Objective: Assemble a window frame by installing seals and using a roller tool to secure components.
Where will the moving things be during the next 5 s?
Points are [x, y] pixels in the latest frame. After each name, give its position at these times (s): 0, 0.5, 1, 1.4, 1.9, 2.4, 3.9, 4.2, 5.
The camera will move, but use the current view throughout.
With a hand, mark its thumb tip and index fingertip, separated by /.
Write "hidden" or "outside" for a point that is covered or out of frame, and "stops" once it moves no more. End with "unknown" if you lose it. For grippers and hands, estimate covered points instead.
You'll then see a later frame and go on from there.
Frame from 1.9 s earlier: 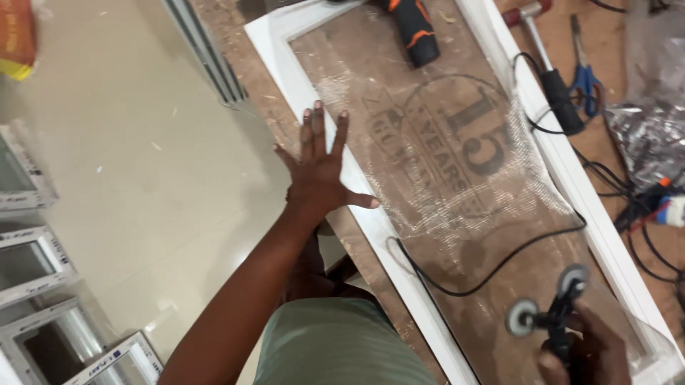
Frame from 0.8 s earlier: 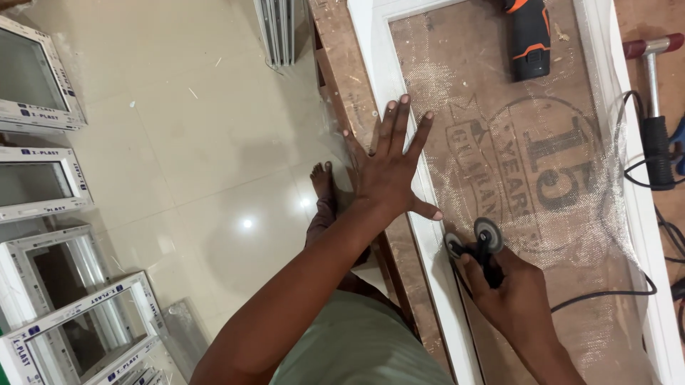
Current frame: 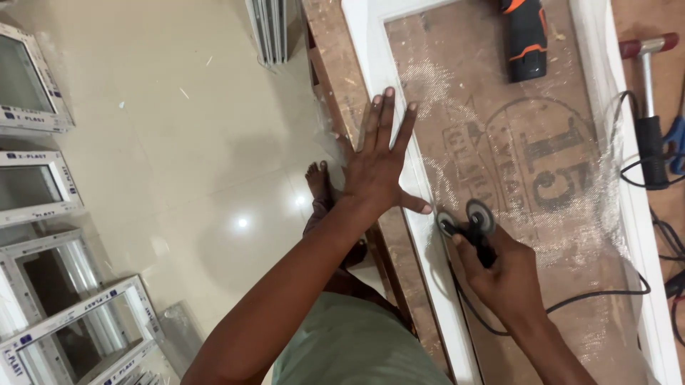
black two-wheel spline roller: [474, 235] [523, 251] [480, 254] [460, 234] [454, 216] [437, 172] [432, 135] [425, 98] [397, 15]
left hand: [426, 219]/[411, 104] [426, 219]/[409, 103] [423, 219]/[407, 104] [422, 218]/[407, 104] [424, 218]/[407, 102] [422, 215]/[402, 97] [391, 93]/[385, 28] [391, 96]/[379, 23] [394, 101]/[366, 14]
right hand: [461, 241]/[466, 232] [542, 262]/[528, 225] [473, 263]/[493, 250] [451, 244]/[464, 242] [449, 232]/[461, 228] [434, 190]/[448, 191] [430, 167]/[435, 157] [420, 128]/[430, 129] [394, 42]/[408, 37]

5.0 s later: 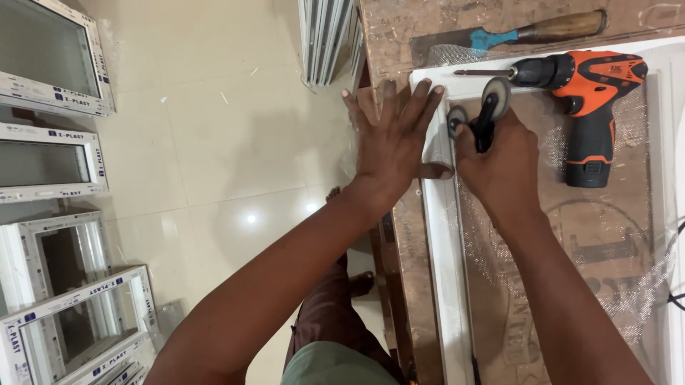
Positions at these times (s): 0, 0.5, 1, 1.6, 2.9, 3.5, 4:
black two-wheel spline roller: [482, 125] [479, 123] [497, 251] outside outside outside outside
black rubber seal cord: [673, 298] [673, 298] [673, 298] [673, 298] [673, 298] [673, 298] [553, 313]
right hand: [463, 129]/[478, 126] [463, 128]/[478, 129] [474, 239]/[484, 239] [486, 362]/[499, 341] outside outside [598, 296]/[655, 275]

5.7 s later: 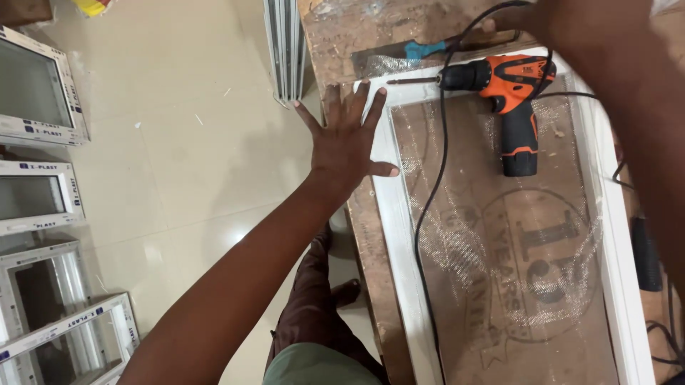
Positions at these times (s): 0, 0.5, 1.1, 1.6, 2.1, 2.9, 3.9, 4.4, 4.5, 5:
black two-wheel spline roller: outside outside outside outside outside outside outside [460, 384] [456, 377] [456, 362]
black rubber seal cord: [445, 134] [454, 165] [448, 180] [446, 184] [423, 202] [408, 192] [412, 194] [414, 190] [413, 189] [423, 181]
left hand: [395, 176]/[378, 90] [394, 175]/[381, 90] [396, 171]/[380, 87] [431, 261]/[426, 254] [388, 314]/[420, 300] [394, 309]/[412, 295] [424, 320]/[424, 293] [425, 311]/[421, 295] [423, 306]/[420, 294] [423, 310]/[405, 226]
right hand: [498, 29]/[542, 1] [441, 344]/[440, 326] [404, 354]/[428, 321] [402, 334]/[428, 293] [404, 364]/[417, 321] outside outside outside [439, 374]/[451, 375] [435, 360]/[447, 351]

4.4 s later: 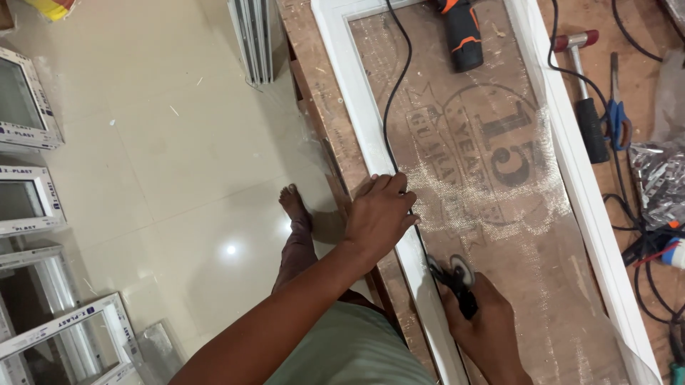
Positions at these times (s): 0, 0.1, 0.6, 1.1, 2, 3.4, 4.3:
black two-wheel spline roller: [457, 284] [452, 278] [449, 260] [450, 267] [433, 225] [432, 213] [448, 232]
black rubber seal cord: [387, 110] [387, 110] [394, 101] [399, 105] [413, 119] [397, 106] [412, 111]
left hand: [414, 222]/[408, 207] [412, 217]/[408, 206] [413, 222]/[384, 143] [414, 213]/[389, 143] [399, 210]/[396, 146] [401, 213]/[402, 158] [401, 169]/[405, 160]
right hand: [446, 289]/[460, 289] [436, 275]/[447, 277] [429, 259]/[439, 254] [432, 264]/[443, 258] [420, 235]/[431, 238] [419, 221]/[431, 222] [428, 228]/[434, 215]

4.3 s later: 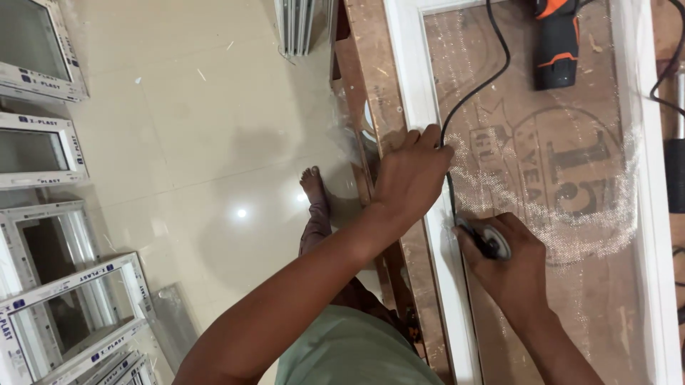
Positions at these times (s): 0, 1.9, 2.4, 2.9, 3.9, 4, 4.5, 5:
black two-wheel spline roller: [484, 241] [475, 216] [471, 181] [466, 154] [460, 135] [467, 147] [469, 130] [464, 108]
black rubber seal cord: [462, 101] [422, 67] [425, 72] [423, 66] [418, 55] stops
left hand: [439, 164]/[444, 155] outside outside unknown
right hand: [461, 233]/[469, 220] [449, 199]/[462, 210] [446, 175]/[458, 183] [439, 157]/[448, 162] [431, 127]/[446, 144] [435, 140]/[449, 153] [441, 129]/[451, 141] [435, 103]/[447, 118]

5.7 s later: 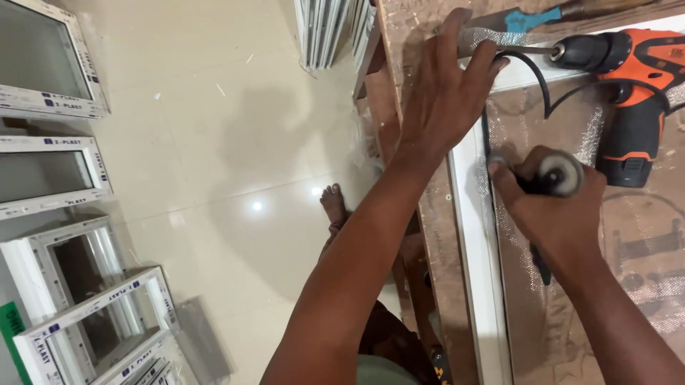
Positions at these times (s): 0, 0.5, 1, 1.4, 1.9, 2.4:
black two-wheel spline roller: [537, 183] [535, 179] [533, 184] [532, 146] [537, 129] [542, 148]
black rubber seal cord: [486, 123] [484, 122] [482, 126] [479, 127] [496, 88] [501, 77]
left hand: [500, 65]/[486, 45] [505, 65]/[479, 49] [506, 61]/[476, 45] [505, 66]/[469, 48] [484, 51]/[469, 31] [482, 51]/[471, 38]
right hand: [498, 178]/[518, 207] [499, 174]/[524, 198] [497, 162]/[518, 182] [497, 140]/[517, 160] [497, 134]/[521, 160] [497, 123]/[520, 140]

